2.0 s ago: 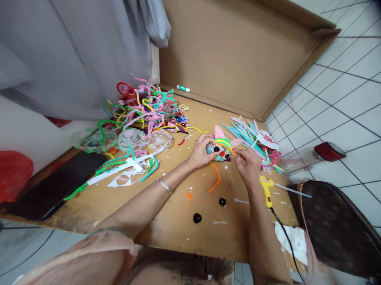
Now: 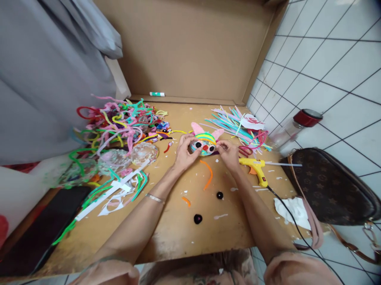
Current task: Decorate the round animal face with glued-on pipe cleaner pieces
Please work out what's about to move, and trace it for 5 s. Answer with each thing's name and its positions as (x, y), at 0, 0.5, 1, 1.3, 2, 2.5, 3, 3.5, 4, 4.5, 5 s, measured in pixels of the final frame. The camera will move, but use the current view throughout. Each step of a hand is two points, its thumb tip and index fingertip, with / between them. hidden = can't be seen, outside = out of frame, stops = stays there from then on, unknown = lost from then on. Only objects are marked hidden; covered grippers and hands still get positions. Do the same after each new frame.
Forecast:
left hand: (201, 148)/(198, 142) (200, 148)/(197, 141) (200, 147)/(197, 141) (198, 146)/(196, 142) (199, 144)/(196, 148) (199, 143)/(195, 147) (199, 143)/(195, 148) (195, 142)/(195, 146) (196, 144)/(194, 146) stops

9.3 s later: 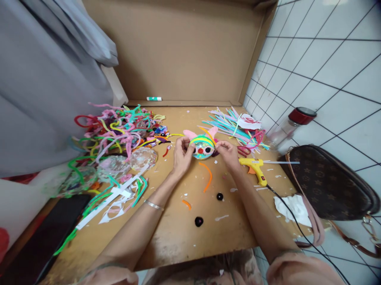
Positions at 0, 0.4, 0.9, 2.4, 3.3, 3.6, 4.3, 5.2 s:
orange pipe cleaner piece: (208, 132) (210, 145) (217, 168) (199, 167) (197, 167) (200, 170) (204, 173) (203, 172)
red-handled scissors: (242, 150) (242, 150) (242, 150) (237, 149) (220, 194) (198, 205) (205, 240) (240, 150)
left hand: (193, 144)/(189, 140) (205, 151)/(206, 146) (212, 170)/(212, 172) (197, 168)/(197, 171) (198, 166)/(197, 172) (202, 171)/(201, 176) (212, 186)/(209, 187) (209, 179)/(204, 182)
right hand: (215, 145)/(216, 148) (212, 149)/(209, 150) (226, 168)/(224, 167) (240, 150)/(240, 150) (220, 178)/(224, 173) (198, 190)/(211, 192) (207, 200)/(224, 205) (242, 150)/(242, 149)

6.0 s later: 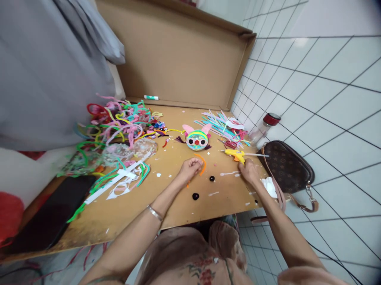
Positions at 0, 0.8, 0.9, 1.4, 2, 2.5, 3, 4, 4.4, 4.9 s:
yellow hot glue gun: (238, 155) (236, 141) (238, 142) (231, 150) stops
left hand: (205, 162)/(200, 166) (206, 162)/(201, 166) (206, 162)/(201, 166) (204, 157)/(198, 163) (200, 154)/(196, 159) (202, 156)/(198, 162) (199, 153)/(192, 162) (201, 158)/(199, 158) (200, 157)/(198, 162) (199, 158)/(197, 162)
right hand: (241, 162)/(241, 164) (239, 150)/(241, 148) (241, 151)/(242, 149) (234, 157)/(238, 157) (199, 152)/(197, 153) (205, 153)/(205, 157) (208, 152)/(209, 155) (203, 154)/(204, 157) (224, 147)/(220, 150) (226, 150)/(235, 151)

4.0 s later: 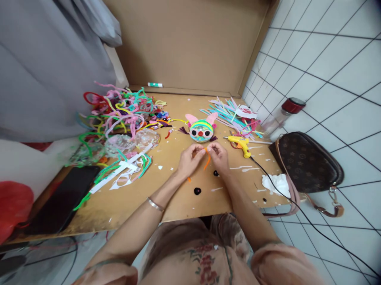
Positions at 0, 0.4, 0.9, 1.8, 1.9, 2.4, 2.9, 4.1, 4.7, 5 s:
orange pipe cleaner piece: (205, 149) (201, 148) (201, 148) (200, 145) stops
yellow hot glue gun: (241, 143) (241, 143) (240, 142) (227, 141) stops
left hand: (205, 151)/(203, 151) (204, 150)/(201, 155) (203, 151)/(201, 155) (202, 145)/(201, 149) stops
right hand: (207, 147)/(209, 150) (232, 140)/(226, 143) (235, 143)/(245, 144) (224, 146)/(229, 139) (224, 147)/(229, 140) (225, 146)/(229, 142) (226, 146)/(230, 142) stops

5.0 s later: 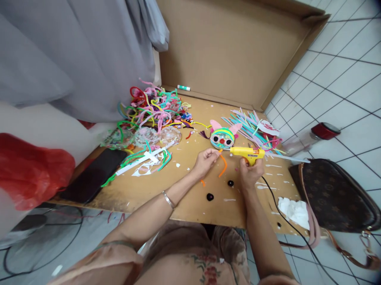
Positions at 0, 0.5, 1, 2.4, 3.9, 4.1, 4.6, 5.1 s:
orange pipe cleaner piece: (220, 151) (221, 151) (220, 150) (206, 152) stops
yellow hot glue gun: (249, 154) (247, 154) (248, 153) (231, 157) stops
left hand: (223, 152)/(219, 157) (222, 152)/(219, 156) (222, 152)/(219, 156) (212, 143)/(209, 143) stops
right hand: (244, 159)/(248, 159) (243, 159)/(247, 159) (244, 158)/(248, 158) (230, 161)/(233, 157) stops

